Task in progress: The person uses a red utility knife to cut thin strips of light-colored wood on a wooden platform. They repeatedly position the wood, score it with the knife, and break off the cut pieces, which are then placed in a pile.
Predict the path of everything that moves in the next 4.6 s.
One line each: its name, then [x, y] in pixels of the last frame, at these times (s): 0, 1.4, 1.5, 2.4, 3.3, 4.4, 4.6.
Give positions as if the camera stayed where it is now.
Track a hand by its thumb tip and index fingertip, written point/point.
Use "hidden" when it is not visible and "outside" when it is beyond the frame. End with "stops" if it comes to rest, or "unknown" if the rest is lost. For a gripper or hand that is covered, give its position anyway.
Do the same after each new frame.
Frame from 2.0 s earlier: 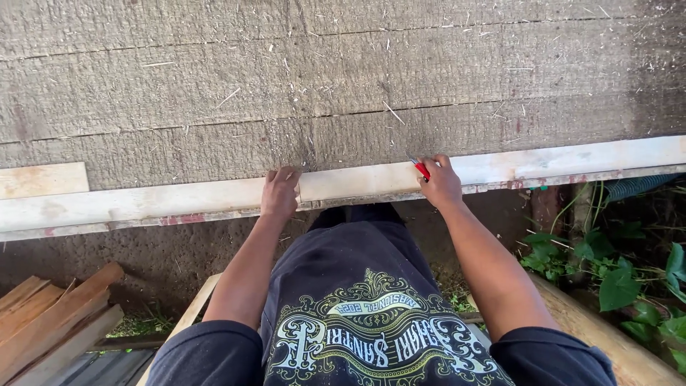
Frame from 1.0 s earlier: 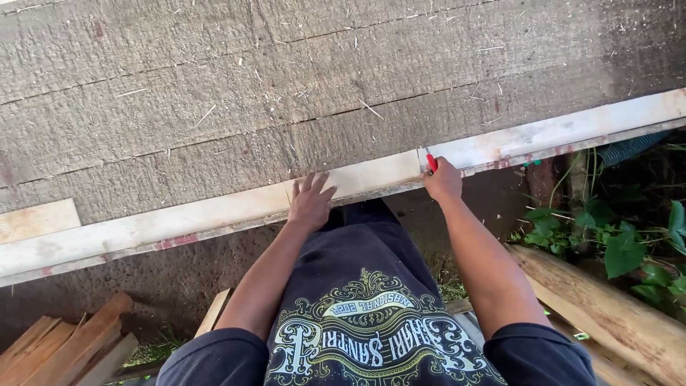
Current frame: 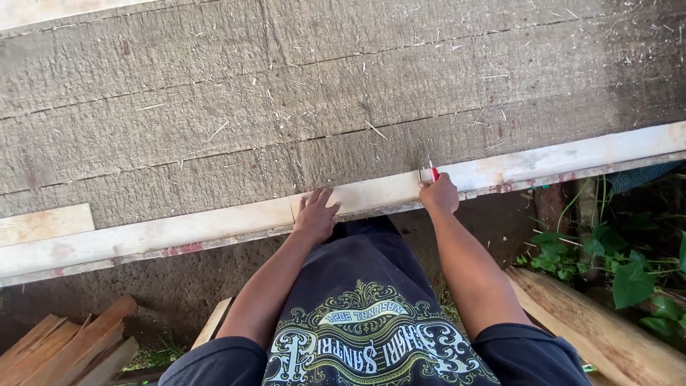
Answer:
red utility knife: [434, 173] [431, 174] [431, 176] [399, 134] [365, 128] [377, 112] [371, 111]
thin wood splinter: [375, 130] [375, 130] [375, 130] [377, 132] [344, 133] stops
left hand: [333, 221]/[338, 207] [336, 223]/[337, 206] [337, 224]/[337, 206] [339, 197]/[335, 183] [323, 191]/[319, 174] [337, 172]/[330, 152] [337, 173]/[330, 153]
right hand: [422, 185]/[437, 183] [424, 191]/[434, 183] [422, 192]/[436, 182] [388, 147]/[396, 144] [363, 137]/[370, 137] [369, 123]/[377, 118] [366, 121]/[375, 118]

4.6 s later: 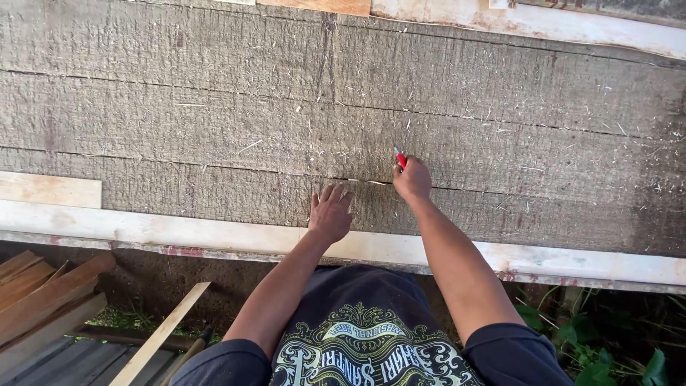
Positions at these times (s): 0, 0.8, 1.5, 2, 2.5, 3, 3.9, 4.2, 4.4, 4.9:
red utility knife: [401, 160] [381, 176] [394, 163] [375, 174] [366, 174] [369, 176] [369, 170] [374, 181] [373, 188] [396, 218]
thin wood splinter: [374, 182] [357, 180] [353, 179] [353, 179] [353, 179] [353, 179] [349, 178] [354, 176] [354, 176] hidden
left hand: [353, 216]/[352, 193] [351, 220]/[350, 198] [347, 221]/[345, 198] [347, 219]/[345, 198] [347, 220]/[345, 200] [347, 219]/[344, 199] [346, 219]/[344, 199] [346, 220]/[344, 199] [345, 221]/[343, 201] [339, 249]/[340, 224]
right hand: [394, 168]/[403, 167] [366, 187]/[369, 185] [380, 173]/[388, 173] [372, 180]/[378, 180] [364, 181]/[370, 176] [364, 186]/[371, 181] [361, 181]/[369, 179] [368, 187]/[374, 180] [370, 195]/[370, 181] [394, 223]/[399, 211]

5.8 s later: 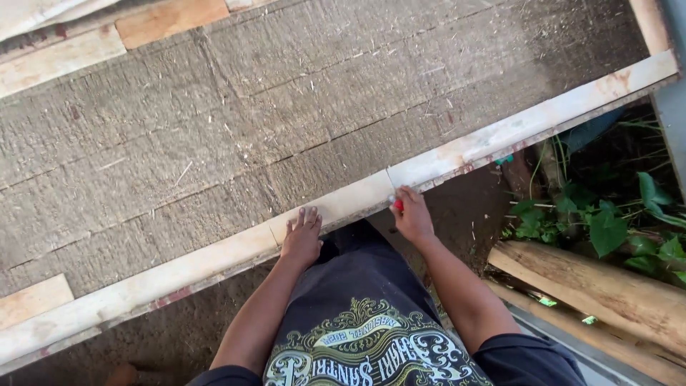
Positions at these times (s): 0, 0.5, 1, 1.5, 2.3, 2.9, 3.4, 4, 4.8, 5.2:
red utility knife: [398, 204] [398, 199] [405, 193] [396, 191] [397, 189] [396, 188] [402, 194] [408, 198] [412, 209] [420, 208]
left hand: [321, 244]/[319, 218] [331, 234]/[324, 219] [378, 214]/[382, 191] [369, 216]/[376, 195] [373, 214]/[378, 192] [372, 214]/[376, 194] [372, 213]/[376, 193] [374, 214]/[379, 192] stops
right hand: [391, 206]/[398, 190] [392, 205]/[396, 196] [399, 198]/[405, 198] [393, 197]/[397, 199] [395, 196]/[399, 199] [393, 196]/[397, 198] [400, 205]/[402, 205] [407, 202]/[408, 204] [398, 208]/[402, 210] [405, 207]/[410, 217]

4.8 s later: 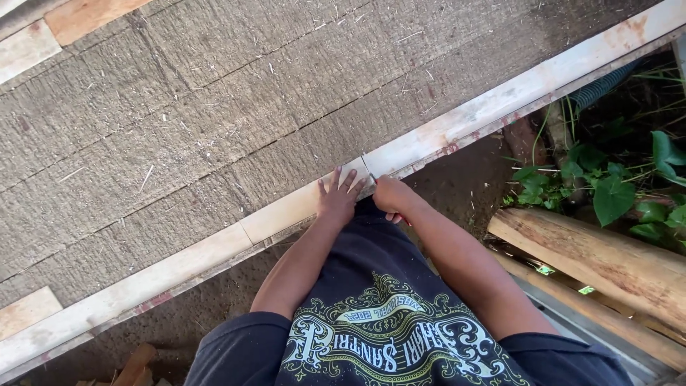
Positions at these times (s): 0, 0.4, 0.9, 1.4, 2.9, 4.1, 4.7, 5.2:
red utility knife: [390, 199] [401, 196] [400, 181] [374, 175] [372, 157] [368, 160] [357, 176] [372, 172]
left hand: [353, 204]/[362, 181] [354, 200]/[364, 180] [358, 193]/[365, 181] [353, 203]/[363, 180] [355, 208]/[362, 184] [344, 205]/[344, 175] [313, 226]/[305, 192] [306, 227]/[296, 194]
right hand: [375, 200]/[381, 201] [385, 195]/[391, 206] [377, 178]/[389, 181] [370, 184]/[377, 185] [371, 162]/[368, 150] [359, 167]/[362, 165] [359, 180]/[350, 166] [374, 178]/[362, 160]

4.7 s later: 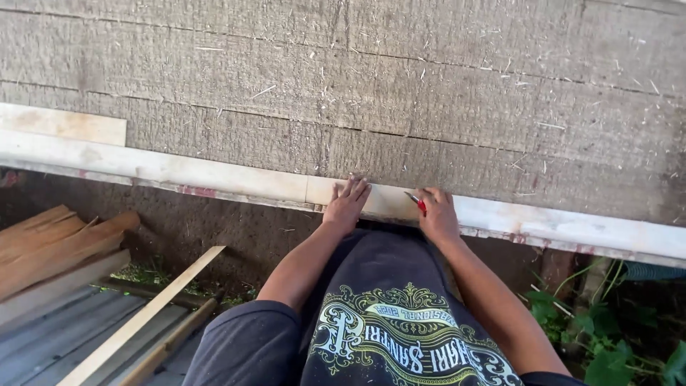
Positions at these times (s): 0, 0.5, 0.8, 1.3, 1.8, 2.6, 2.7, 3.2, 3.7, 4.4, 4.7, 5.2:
red utility knife: [420, 205] [435, 210] [461, 197] [452, 200] [445, 195] [436, 193] [436, 191] [439, 190] [418, 170] [359, 171] [381, 143] [462, 26]
left hand: [354, 219]/[368, 188] [351, 216]/[363, 184] [349, 218]/[360, 184] [348, 218]/[353, 180] [346, 217]/[352, 181] [344, 214]/[336, 177] [344, 215]/[336, 176] [332, 212]/[338, 178] [316, 192]/[312, 168] [260, 186]/[259, 174] [278, 145]/[278, 128] [375, 16]/outside
right hand: [421, 209]/[420, 193] [433, 216]/[434, 195] [450, 202]/[458, 197] [443, 205]/[445, 198] [434, 205]/[446, 196] [432, 200]/[435, 188] [431, 200]/[435, 188] [431, 200]/[437, 190] [410, 180]/[414, 171] [350, 180]/[356, 174] [367, 143]/[375, 134] [449, 18]/[452, 19]

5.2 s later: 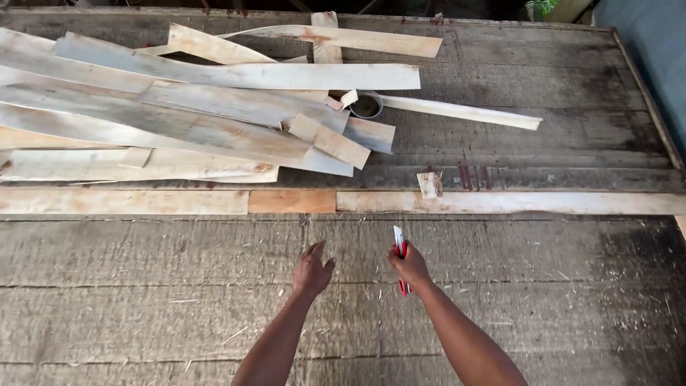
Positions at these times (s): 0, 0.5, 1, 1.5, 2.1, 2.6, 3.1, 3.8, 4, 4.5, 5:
red utility knife: [401, 255] [416, 174] [393, 157] [378, 205] [417, 187] [443, 127] [455, 131] [447, 217] [447, 244] [449, 269] [475, 285]
long narrow curled veneer strip: [434, 107] [434, 107] [434, 107] [434, 107] [434, 107] [434, 107] [429, 108] [394, 155] [395, 174] [396, 179] [430, 172]
gray and tan veneer strip: [367, 134] [367, 134] [367, 136] [344, 174] [357, 179] stops
left hand: [331, 260]/[323, 241] [371, 182]/[368, 164] [358, 189]/[354, 172] [351, 182]/[324, 186] [398, 194]/[390, 173] [410, 200]/[411, 176] [416, 191]/[405, 174] [392, 174]/[388, 185] [396, 188]/[390, 196] [411, 202]/[403, 203] [438, 215]/[429, 216]
right hand: [389, 252]/[392, 248] [403, 171]/[407, 167] [382, 149]/[388, 152] [364, 197]/[368, 196] [408, 173]/[410, 176] [433, 117]/[444, 111] [446, 124]/[461, 119] [455, 201]/[460, 208] [453, 226]/[458, 231] [453, 254]/[458, 258] [480, 266]/[489, 277]

